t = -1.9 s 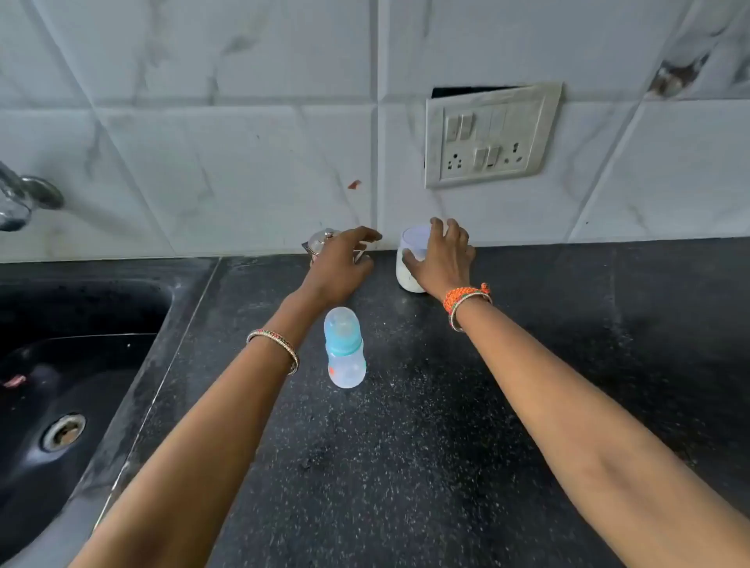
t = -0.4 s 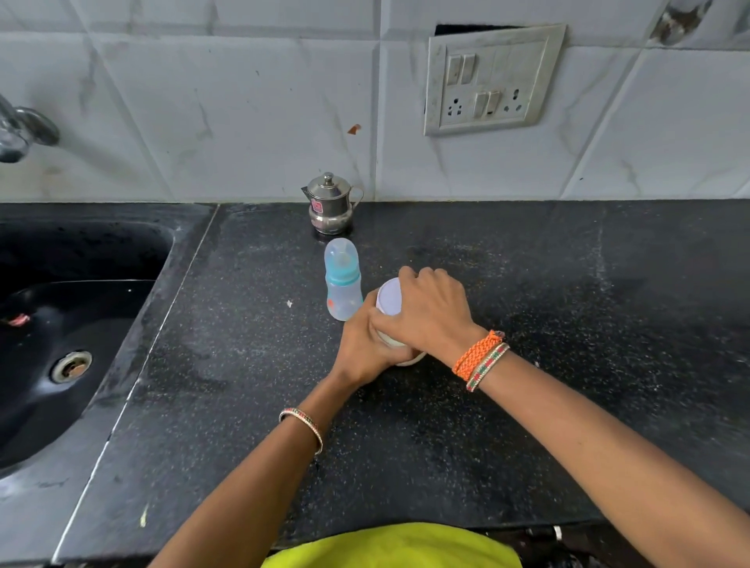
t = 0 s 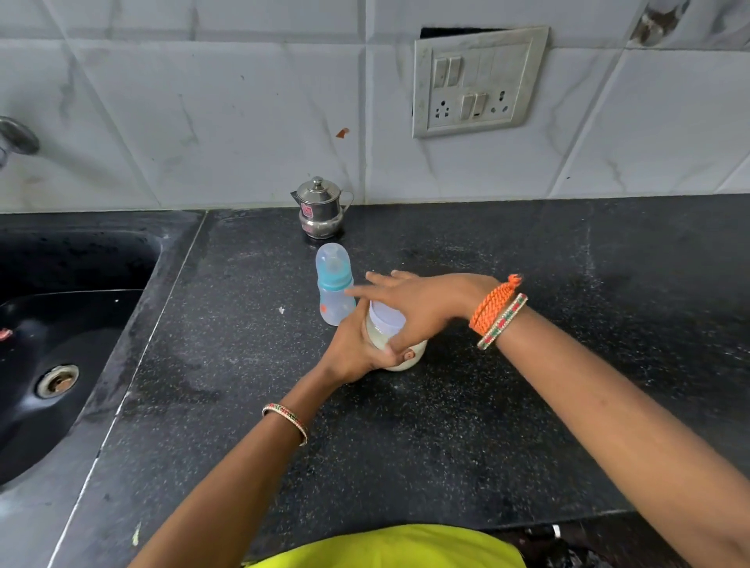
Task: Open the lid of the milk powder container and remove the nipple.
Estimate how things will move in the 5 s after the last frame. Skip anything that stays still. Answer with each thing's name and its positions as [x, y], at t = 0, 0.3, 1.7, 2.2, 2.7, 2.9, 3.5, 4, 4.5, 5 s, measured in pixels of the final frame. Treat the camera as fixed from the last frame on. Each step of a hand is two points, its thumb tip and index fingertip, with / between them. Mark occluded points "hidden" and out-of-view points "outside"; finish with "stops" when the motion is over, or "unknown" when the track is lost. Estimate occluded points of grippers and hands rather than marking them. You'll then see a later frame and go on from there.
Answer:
clear milk powder jar: [401, 348] [399, 344] [402, 326] [405, 314] [407, 293] stops
round lavender jar lid: [391, 314] [386, 309] [449, 327] [449, 347] stops
translucent baby bottle: [336, 305] [336, 305] [336, 305] [336, 305] [336, 305] [336, 305] [322, 324] [280, 323] [281, 326] [288, 328]
clear dome bottle cap: [333, 259] [333, 259] [333, 259] [333, 259] [333, 259] [326, 260] [331, 259] [309, 294] hidden hidden
bottle nipple with turquoise ring: [335, 279] [335, 279] [335, 279] [335, 279] [335, 279] [335, 279] [335, 279] [335, 279] [260, 288] [277, 295]
left hand: [412, 355]/[393, 299] [414, 356]/[391, 303] [418, 355]/[390, 297] [420, 347]/[372, 282] [352, 317]/[333, 328] [334, 311]/[307, 302] [340, 305]/[329, 285] [296, 302]/[279, 279] [293, 309]/[279, 288] [306, 316]/[297, 291]
right hand: [387, 346]/[352, 286] [377, 326]/[364, 300] [448, 354]/[462, 330] [386, 327]/[397, 266] [350, 261]/[380, 205] [310, 277]/[317, 237] [332, 279]/[313, 250] [313, 301]/[307, 278] [244, 303]/[267, 270] [292, 314]/[268, 291]

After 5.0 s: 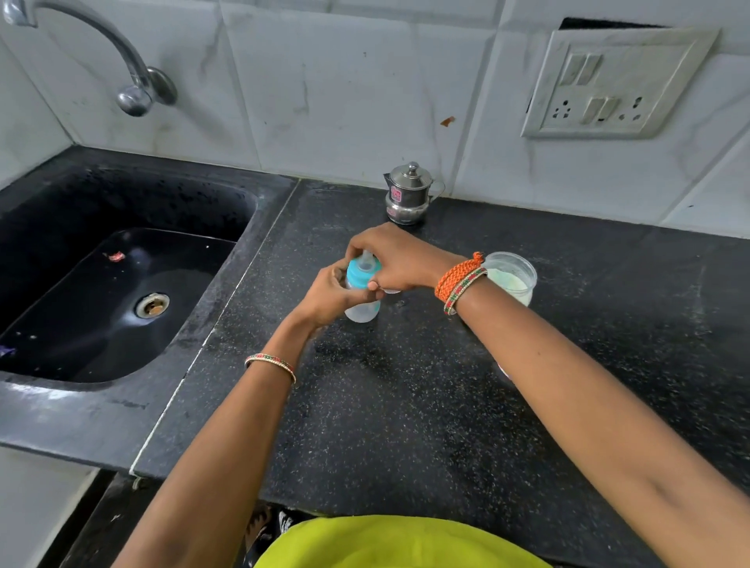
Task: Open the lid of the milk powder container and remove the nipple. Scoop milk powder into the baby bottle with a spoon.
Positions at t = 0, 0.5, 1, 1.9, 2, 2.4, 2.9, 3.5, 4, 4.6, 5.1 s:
translucent baby bottle: [362, 305] [372, 317] [373, 307] stops
bottle nipple with turquoise ring: [363, 271] [374, 279] [382, 255] [416, 329] stops
small pale blue measuring scoop: [513, 289] [513, 289] [513, 289] [513, 289] [513, 289] [522, 267] [544, 267] [534, 271] [546, 267] [549, 279] [548, 255]
left hand: [381, 296]/[377, 270] [388, 312]/[393, 283] [390, 313]/[391, 283] [398, 296]/[365, 247] [401, 284]/[362, 227] [484, 269]/[487, 222] [498, 304]/[489, 259] [493, 305]/[483, 258] [490, 305]/[484, 259] [489, 306]/[483, 260] [453, 272]/[467, 236]
right hand: [371, 292]/[352, 265] [369, 290]/[348, 250] [393, 272]/[365, 246] [481, 252]/[473, 249] [524, 241]/[520, 257] [504, 279]/[522, 278] [528, 267]/[530, 259] [515, 269]/[522, 290] [543, 261]/[534, 274] [547, 273]/[538, 280] [549, 260]/[534, 264]

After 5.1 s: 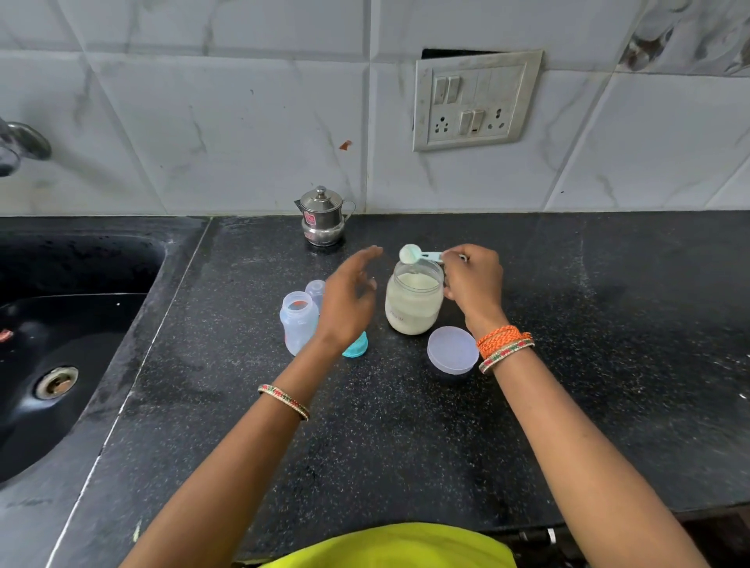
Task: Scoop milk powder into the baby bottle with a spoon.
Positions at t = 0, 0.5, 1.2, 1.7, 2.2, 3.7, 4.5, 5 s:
small pale blue measuring scoop: [424, 254] [312, 287] [304, 299] [304, 302] [304, 305] [403, 251] [414, 277] [416, 281]
left hand: [370, 283]/[376, 247] [253, 336]/[249, 285] [316, 336]/[299, 311] [316, 336]/[299, 312] [316, 337]/[298, 312] [385, 341]/[328, 244] [412, 310]/[384, 256] [416, 308]/[395, 259]
right hand: [450, 257]/[438, 263] [339, 282]/[329, 287] [316, 285]/[316, 288] [332, 315]/[320, 302] [320, 308]/[319, 303] [423, 250]/[419, 248] [437, 275]/[420, 268] [439, 269]/[434, 273]

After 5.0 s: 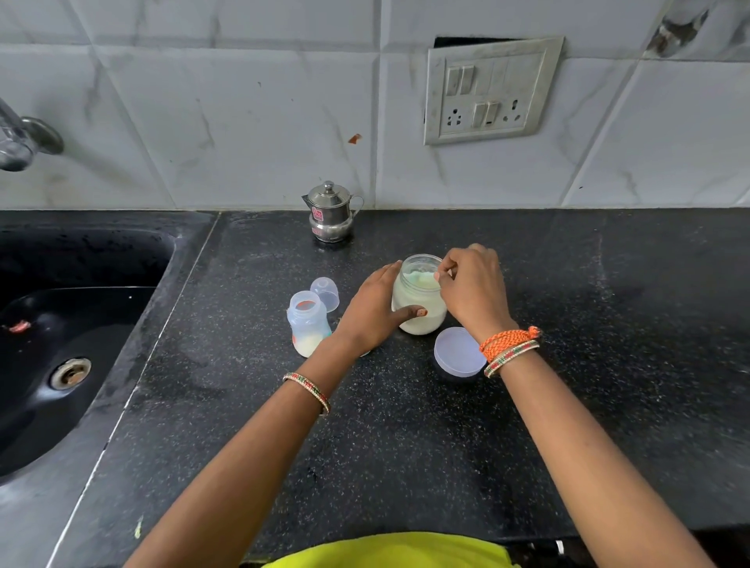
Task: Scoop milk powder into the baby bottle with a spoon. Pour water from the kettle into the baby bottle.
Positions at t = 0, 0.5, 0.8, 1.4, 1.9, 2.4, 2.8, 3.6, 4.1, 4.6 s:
small steel kettle: [329, 212] [329, 212] [329, 212] [329, 212] [329, 212] [329, 212] [329, 212] [325, 214] [299, 177] [297, 247]
left hand: [422, 308]/[401, 257] [423, 302]/[403, 257] [423, 304]/[402, 259] [419, 310]/[399, 268] [358, 287]/[354, 252] [282, 325]/[262, 299] [276, 257]/[270, 243] [267, 245]/[274, 231] [282, 197]/[265, 169] [283, 272]/[278, 235]
right hand: [447, 269]/[442, 272] [443, 273]/[446, 263] [456, 273]/[446, 279] [433, 368]/[459, 324] [393, 342]/[417, 320] [341, 317]/[350, 303] [338, 217]/[343, 210] [325, 224]/[344, 220] [317, 190]/[354, 177] [309, 241]/[358, 238]

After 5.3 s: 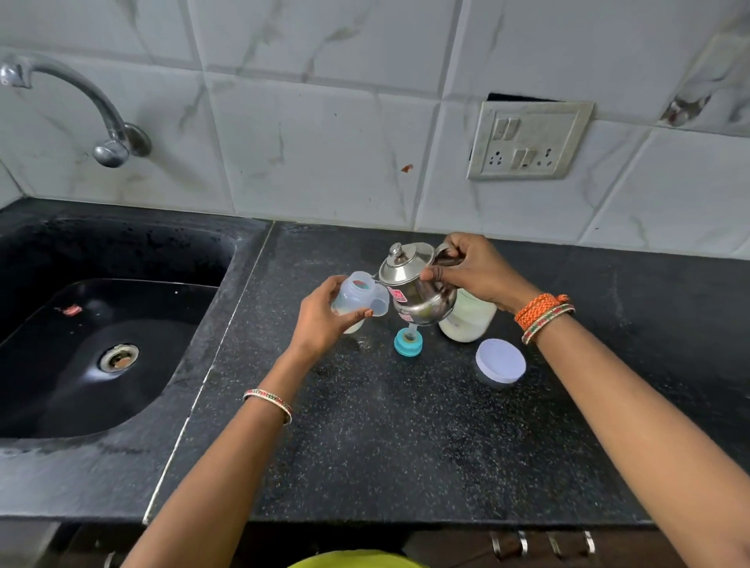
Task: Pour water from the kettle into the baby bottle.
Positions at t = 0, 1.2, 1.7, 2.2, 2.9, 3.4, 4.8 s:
translucent baby bottle: [354, 301] [345, 302] [342, 302] [336, 300] [337, 301] [338, 302] [353, 310]
small steel kettle: [417, 283] [403, 262] [404, 257] [403, 248] [402, 248] [403, 247] [408, 258]
left hand: [371, 311]/[354, 282] [362, 314]/[347, 280] [359, 311]/[342, 278] [352, 308]/[335, 277] [353, 310]/[336, 280] [353, 314]/[336, 280] [368, 319]/[349, 286]
right hand: [417, 276]/[440, 261] [395, 254]/[419, 234] [396, 249]/[419, 230] [395, 239]/[417, 223] [395, 241]/[417, 222] [396, 243]/[415, 220] [404, 253]/[420, 233]

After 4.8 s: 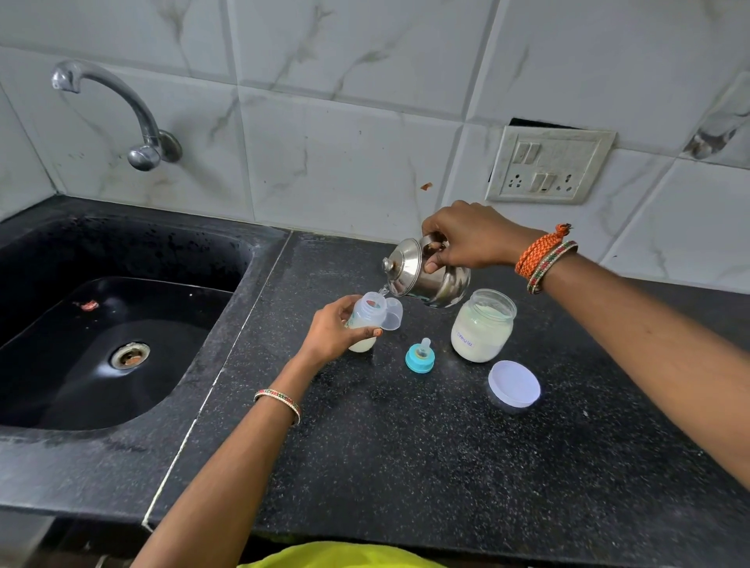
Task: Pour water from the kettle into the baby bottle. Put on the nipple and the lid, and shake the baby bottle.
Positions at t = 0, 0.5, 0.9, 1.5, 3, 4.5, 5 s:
translucent baby bottle: [366, 322] [365, 325] [368, 331] [365, 341] [369, 334] stops
bottle nipple with turquoise ring: [420, 357] [420, 357] [420, 357] [420, 357] [382, 298] [373, 310] [374, 307]
small steel kettle: [427, 273] [415, 291] [416, 279] [419, 249] [413, 243] stops
left hand: [382, 332]/[364, 298] [383, 333]/[366, 303] [386, 339]/[370, 301] [399, 236]/[402, 240] [382, 350]/[372, 313] [380, 350]/[370, 319] [378, 348]/[367, 318]
right hand: [422, 267]/[440, 248] [434, 284]/[447, 275] [440, 257]/[436, 264] [439, 230]/[441, 239] [390, 306]/[373, 287] [356, 310]/[378, 286] [378, 316]/[361, 300]

